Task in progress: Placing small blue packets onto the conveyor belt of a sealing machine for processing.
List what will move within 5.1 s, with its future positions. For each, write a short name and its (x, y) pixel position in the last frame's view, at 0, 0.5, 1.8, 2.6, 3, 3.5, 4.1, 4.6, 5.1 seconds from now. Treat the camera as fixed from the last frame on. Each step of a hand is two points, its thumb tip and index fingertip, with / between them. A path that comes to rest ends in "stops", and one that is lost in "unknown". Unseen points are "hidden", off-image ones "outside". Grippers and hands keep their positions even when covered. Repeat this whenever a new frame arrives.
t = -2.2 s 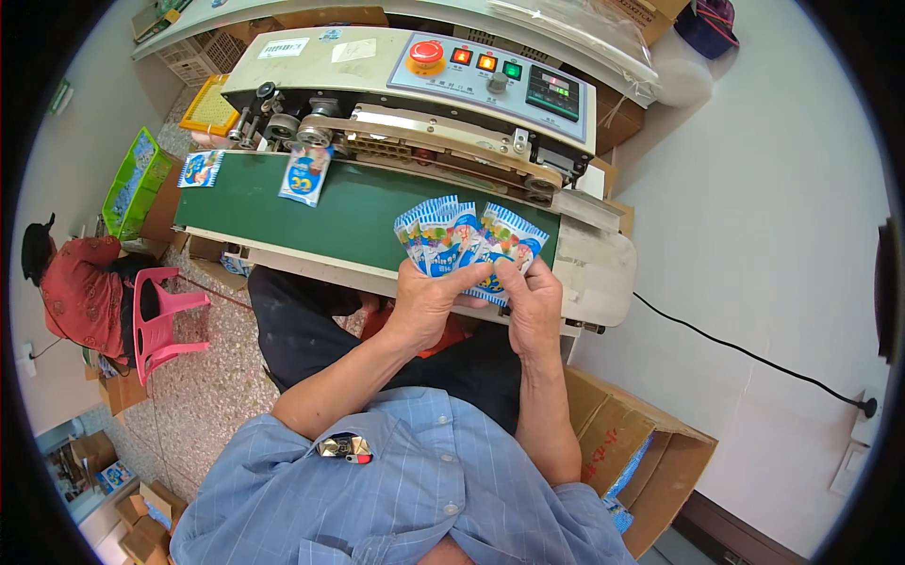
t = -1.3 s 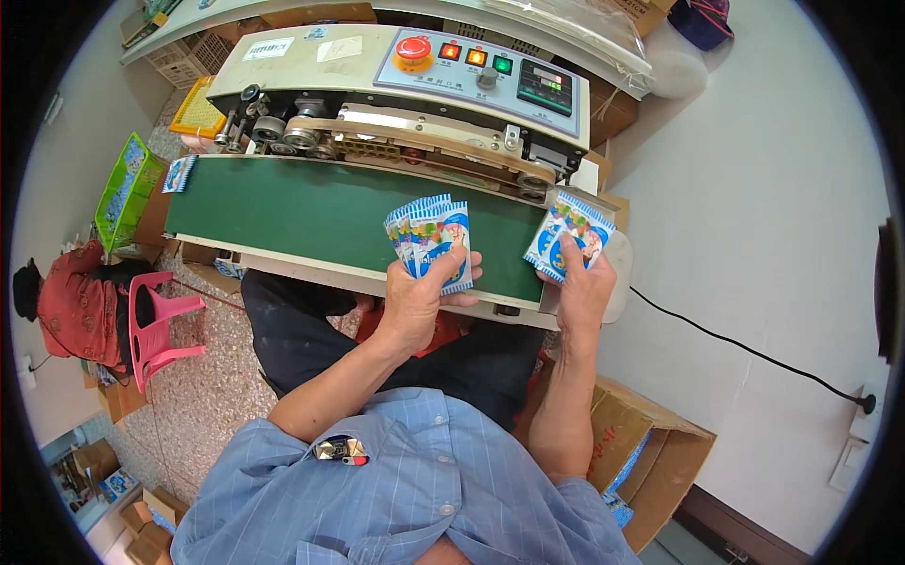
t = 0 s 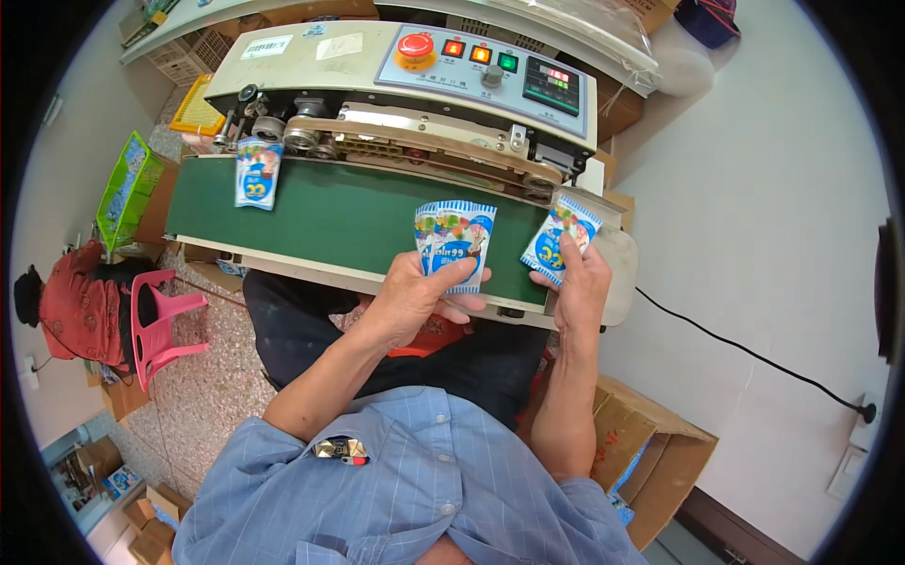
blue candy packet: (560, 239) (441, 187) (441, 187) hidden hidden hidden hidden hidden hidden
blue candy packet: hidden hidden (544, 219) (385, 275) (385, 275) hidden hidden hidden hidden
left hand: (469, 261)/(477, 261) (470, 264)/(478, 264) (502, 330)/(509, 333) (474, 343)/(481, 345) (452, 329)/(456, 331) (471, 341)/(474, 342) (479, 347)/(480, 348) (486, 360)/(485, 360) (569, 392)/(571, 373)
right hand: (570, 233)/(558, 231) (506, 233)/(490, 229) (541, 210)/(534, 209) (690, 466)/(691, 464) (591, 510)/(605, 510) (576, 523)/(589, 520) (538, 497)/(563, 486) (542, 494)/(550, 482) (616, 520)/(618, 511)

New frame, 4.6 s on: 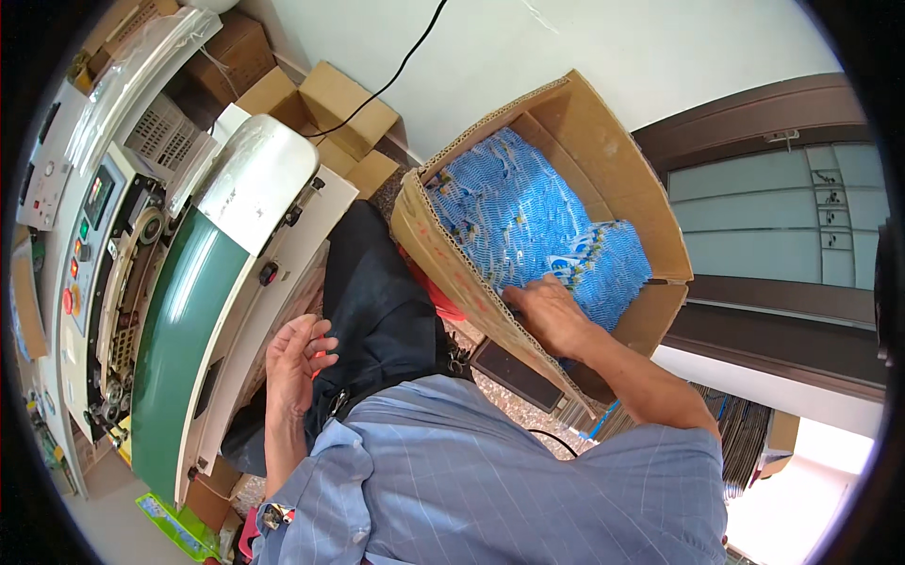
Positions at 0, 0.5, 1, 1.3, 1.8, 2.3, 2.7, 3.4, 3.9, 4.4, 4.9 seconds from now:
bunch of blue packets: hidden (571, 273) (476, 174) (228, 215) (159, 335) (170, 356) (169, 355) (181, 346) (177, 339) (176, 336) (169, 344)
blue candy packet: hidden hidden hidden (278, 170) (176, 223) (206, 203) (174, 270) (174, 270) (174, 270) hidden hidden
blue candy packet: hidden hidden hidden hidden hidden hidden hidden (190, 299) (198, 226) (138, 340) (138, 340)
blue candy packet: hidden hidden hidden hidden hidden hidden hidden hidden hidden (167, 291) (176, 254)
left hand: (303, 323)/(314, 318) (322, 274)/(323, 253) (466, 258)/(463, 165) (265, 232)/(254, 170) (176, 332)/(165, 320) (185, 362)/(174, 345) (179, 357)/(171, 344) (199, 335)/(189, 329) (188, 335)/(181, 328) (188, 326)/(179, 316) (174, 335)/(169, 324)
right hand: (519, 318)/(511, 301) (590, 267)/(582, 255) (462, 138)/(464, 132) (188, 66)/(201, 157) (165, 217)/(172, 222) (199, 214)/(206, 209) (169, 245)/(184, 243) (196, 292)/(197, 285) (199, 205)/(207, 204) (188, 293)/(188, 293) (183, 232)/(190, 239)

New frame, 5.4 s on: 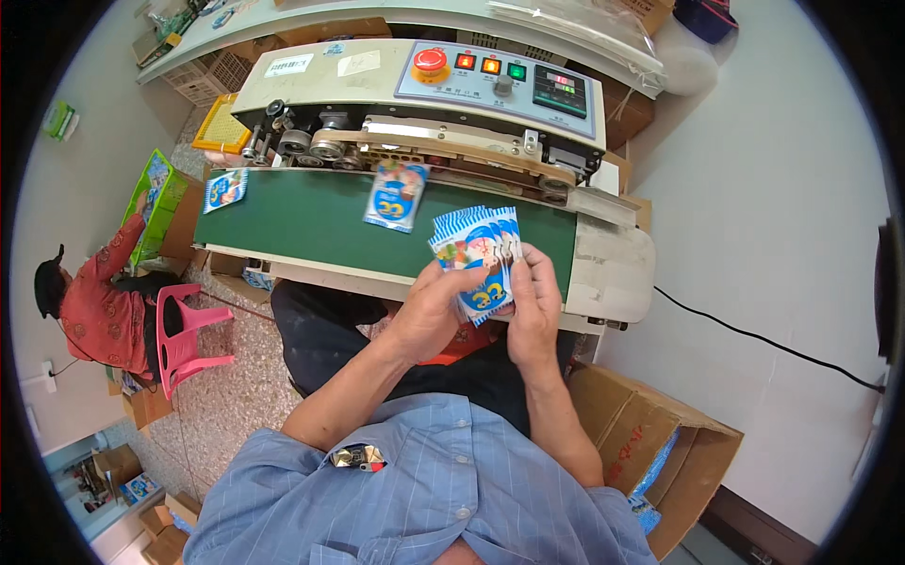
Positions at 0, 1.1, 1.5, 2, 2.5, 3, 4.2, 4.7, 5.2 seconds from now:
bunch of blue packets: (478, 258) (456, 279) (464, 293) (460, 289) (460, 275) (459, 270) (468, 250) (454, 242) (469, 257)
blue candy packet: hidden hidden hidden hidden hidden (528, 260) (415, 194) stops
blue candy packet: hidden hidden hidden hidden hidden hidden (524, 243) (538, 222) (402, 193)
left hand: (480, 261)/(489, 244) (487, 325)/(484, 285) (486, 339)/(490, 301) (474, 305)/(473, 283) (469, 289)/(462, 269) (488, 289)/(483, 266) (503, 268)/(499, 252) (486, 248)/(480, 232) (504, 268)/(500, 253)
right hand: (522, 266)/(509, 249) (518, 271)/(504, 264) (480, 298)/(465, 294) (491, 295)/(480, 279) (505, 283)/(492, 263) (509, 268)/(508, 250) (526, 250)/(513, 238) (553, 212)/(539, 212) (540, 256)/(530, 257)

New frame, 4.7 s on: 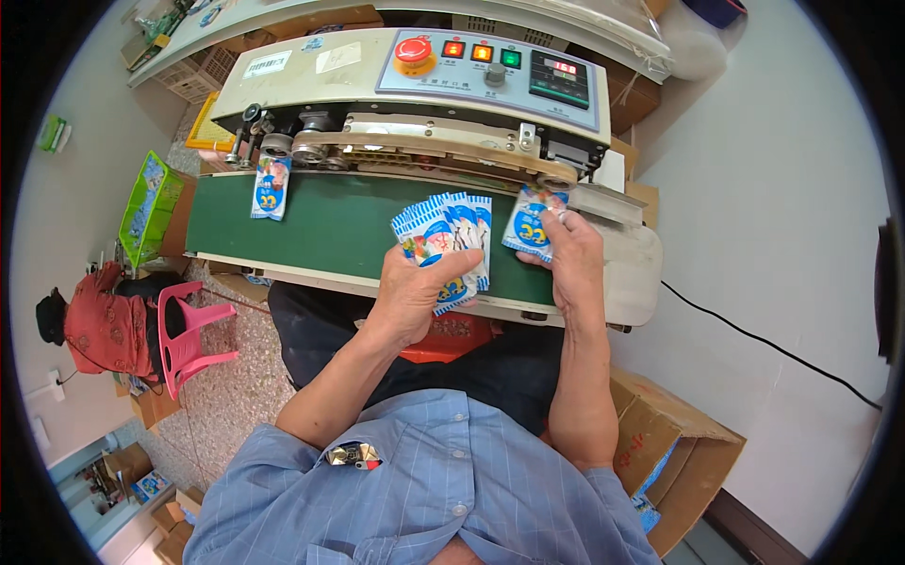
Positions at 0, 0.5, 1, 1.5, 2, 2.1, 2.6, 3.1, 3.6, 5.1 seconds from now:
bunch of blue packets: (443, 247) (458, 263) (445, 249) (457, 266) (443, 256) (449, 253) (456, 257) (457, 247) (469, 265) (525, 278)
blue candy packet: (534, 222) (384, 198) (384, 198) (384, 198) hidden hidden hidden hidden hidden hidden
blue candy packet: hidden (522, 258) (552, 225) (256, 196) (256, 196) (256, 196) (256, 196) hidden hidden hidden
blue candy packet: hidden hidden hidden (504, 248) (577, 239) (565, 231) (420, 200) (420, 200) (420, 200) hidden
blue candy packet: hidden hidden hidden hidden hidden hidden (511, 247) (552, 223) (394, 198) hidden
blue candy packet: hidden hidden hidden hidden hidden hidden hidden hidden (518, 252) (267, 190)
left hand: (477, 253)/(471, 236) (495, 275)/(492, 258) (479, 256)/(475, 241) (493, 280)/(494, 260) (474, 260)/(473, 246) (475, 257)/(474, 243) (488, 264)/(488, 249) (484, 263)/(471, 239) (503, 277)/(502, 263) (516, 296)/(516, 282)
right hand: (550, 209)/(536, 208) (536, 259)/(526, 259) (576, 217)/(564, 223) (513, 261)/(503, 257) (604, 237)/(594, 240) (594, 224)/(581, 230) (507, 256)/(494, 252) (567, 211)/(553, 214) (525, 263)/(513, 268) (572, 246)/(556, 239)

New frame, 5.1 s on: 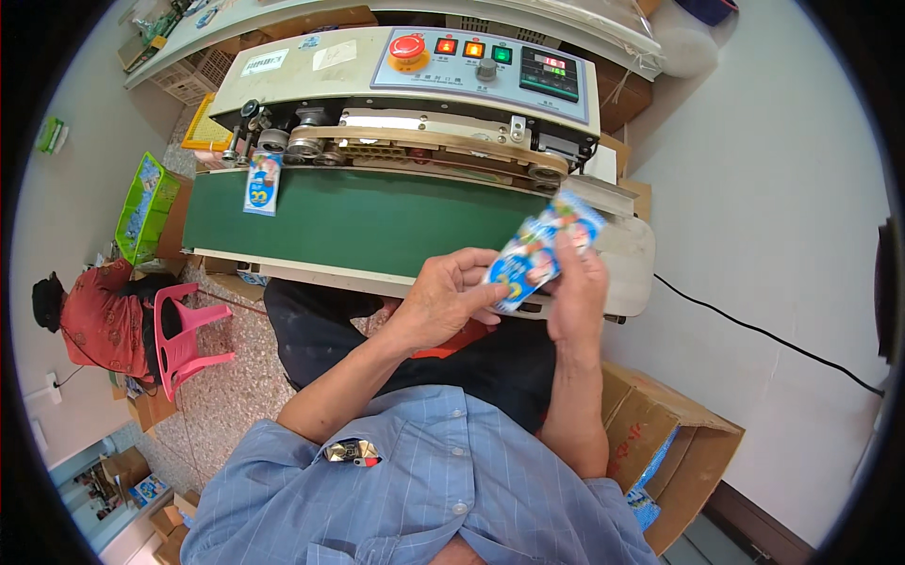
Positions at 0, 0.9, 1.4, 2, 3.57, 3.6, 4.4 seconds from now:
bunch of blue packets: (518, 268) (496, 256) (494, 253) (541, 212) hidden hidden hidden
blue candy packet: (568, 226) (568, 218) (437, 193) (437, 193) hidden hidden hidden
left hand: (509, 285)/(509, 272) (482, 271)/(488, 271) (481, 276)/(490, 273) (495, 314)/(501, 312) (468, 319)/(465, 319) (471, 320)/(467, 320) (473, 330)/(468, 331)
right hand: (564, 236)/(548, 230) (573, 209)/(558, 210) (523, 245)/(505, 239) (541, 193)/(531, 197) (597, 481)/(613, 475) (596, 477)/(610, 472) (559, 473)/(571, 471)

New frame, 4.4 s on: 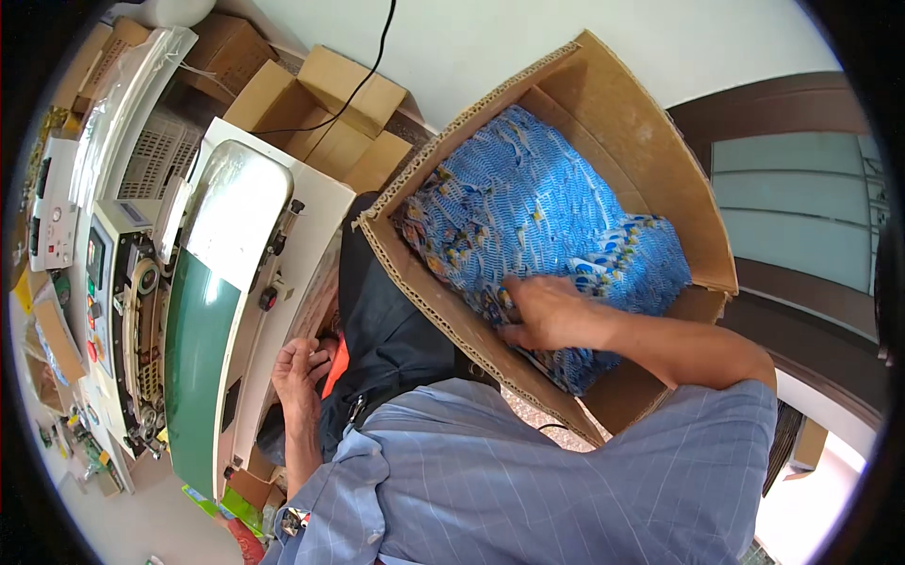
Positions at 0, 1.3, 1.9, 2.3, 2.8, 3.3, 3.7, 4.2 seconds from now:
bunch of blue packets: hidden (343, 272) (223, 271) (239, 300) (208, 252) (199, 254) (177, 340) (167, 387)
bunch of blue packets: hidden hidden hidden (432, 222) (512, 184) (280, 265) (200, 298) (156, 345)
blue candy packet: hidden hidden hidden hidden (550, 238) (400, 321) (258, 306) (172, 310)
left hand: (300, 341)/(306, 341) (336, 273)/(361, 246) (201, 300)/(224, 271) (251, 305)/(240, 279) (211, 254)/(227, 226) (235, 264)/(259, 204) (224, 325)/(203, 277) (176, 351)/(160, 337)
right hand: (498, 330)/(522, 302) (310, 228)/(348, 277) (417, 243)/(440, 210) (439, 226)/(448, 223) (522, 167)/(510, 163) (308, 268)/(284, 245) (195, 258)/(170, 220) (145, 316)/(157, 303)

